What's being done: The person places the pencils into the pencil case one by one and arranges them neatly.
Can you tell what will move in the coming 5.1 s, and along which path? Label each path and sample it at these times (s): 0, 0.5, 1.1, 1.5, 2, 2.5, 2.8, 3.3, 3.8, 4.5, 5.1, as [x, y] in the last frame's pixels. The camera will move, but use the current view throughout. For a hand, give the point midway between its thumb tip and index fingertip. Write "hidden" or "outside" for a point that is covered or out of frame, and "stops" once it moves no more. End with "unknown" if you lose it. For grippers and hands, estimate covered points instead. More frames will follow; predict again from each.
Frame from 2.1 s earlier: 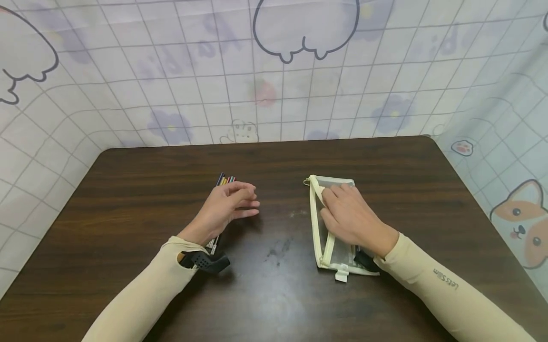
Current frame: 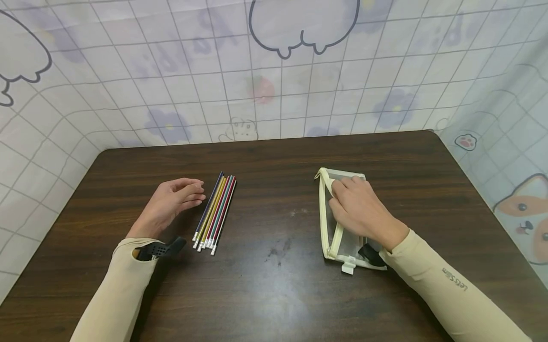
dark blue striped pencil: [208, 205] [208, 205] [208, 205] [209, 206] [209, 205] [209, 205] [208, 205] [208, 203] [205, 201] [212, 199] [233, 201]
left hand: [205, 185] [203, 187] [207, 191] [212, 196] [213, 199] [215, 200] [214, 201] [213, 198] [210, 195] [216, 193] [236, 193]

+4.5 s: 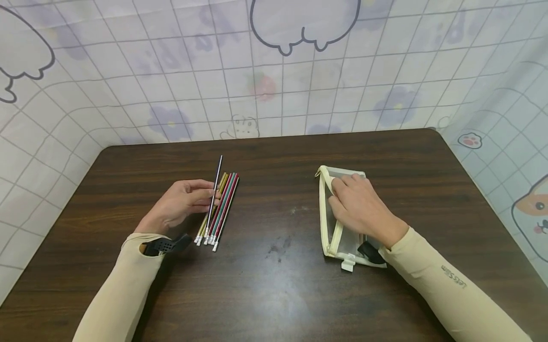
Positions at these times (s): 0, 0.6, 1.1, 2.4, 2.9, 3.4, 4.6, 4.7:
dark blue striped pencil: [214, 196] [234, 198] [257, 196] [320, 206] [324, 212] [327, 215] hidden hidden
left hand: [218, 190] [238, 190] [258, 189] [319, 198] [324, 205] [326, 203] [241, 183] [235, 181]

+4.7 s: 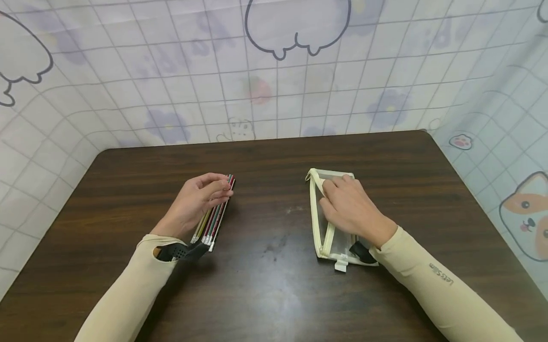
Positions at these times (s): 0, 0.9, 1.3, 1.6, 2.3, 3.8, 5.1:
yellow striped pencil: [208, 208] [208, 208] [208, 208] [208, 208] [210, 208] [219, 208] [261, 211]
left hand: [231, 182] [208, 184] [212, 189] [216, 195] [217, 198] [224, 190] [263, 193]

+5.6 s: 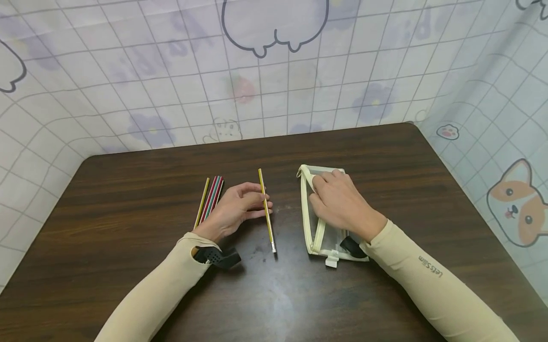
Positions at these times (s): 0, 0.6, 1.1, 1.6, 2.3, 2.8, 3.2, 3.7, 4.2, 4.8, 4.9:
yellow striped pencil: [267, 211] [286, 210] [296, 204] [304, 204] [308, 207] hidden hidden hidden hidden hidden hidden
left hand: [266, 193] [283, 191] [290, 186] [300, 191] [306, 194] [307, 195] [290, 190] [270, 189] [248, 189] [218, 185] [214, 184]

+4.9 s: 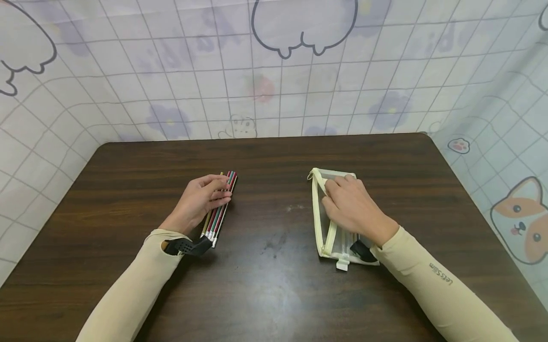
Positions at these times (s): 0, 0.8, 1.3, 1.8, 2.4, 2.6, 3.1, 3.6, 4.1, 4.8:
yellow striped pencil: [211, 206] [211, 206] [211, 206] [213, 205] [215, 204] [215, 204] [213, 201] [223, 207] [247, 238] [266, 265]
left hand: [229, 180] [215, 182] [212, 185] [219, 194] [221, 198] [221, 199] [218, 195] [220, 194] [230, 197] [276, 252]

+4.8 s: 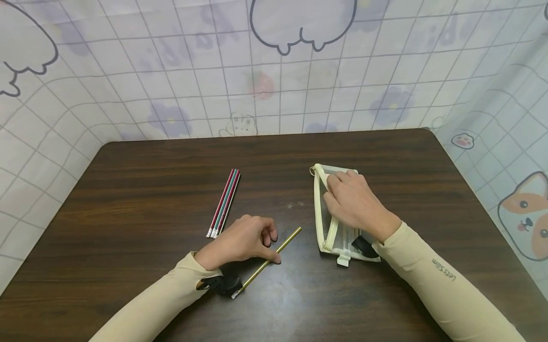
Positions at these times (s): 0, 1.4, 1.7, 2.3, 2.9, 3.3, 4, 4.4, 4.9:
yellow striped pencil: [267, 262] [264, 255] [262, 247] [268, 234] [283, 210] [294, 199] [315, 200] [320, 204] [324, 207]
left hand: [277, 250] [269, 243] [266, 237] [274, 221] [283, 199] [291, 189] [313, 194] [318, 197] [324, 196]

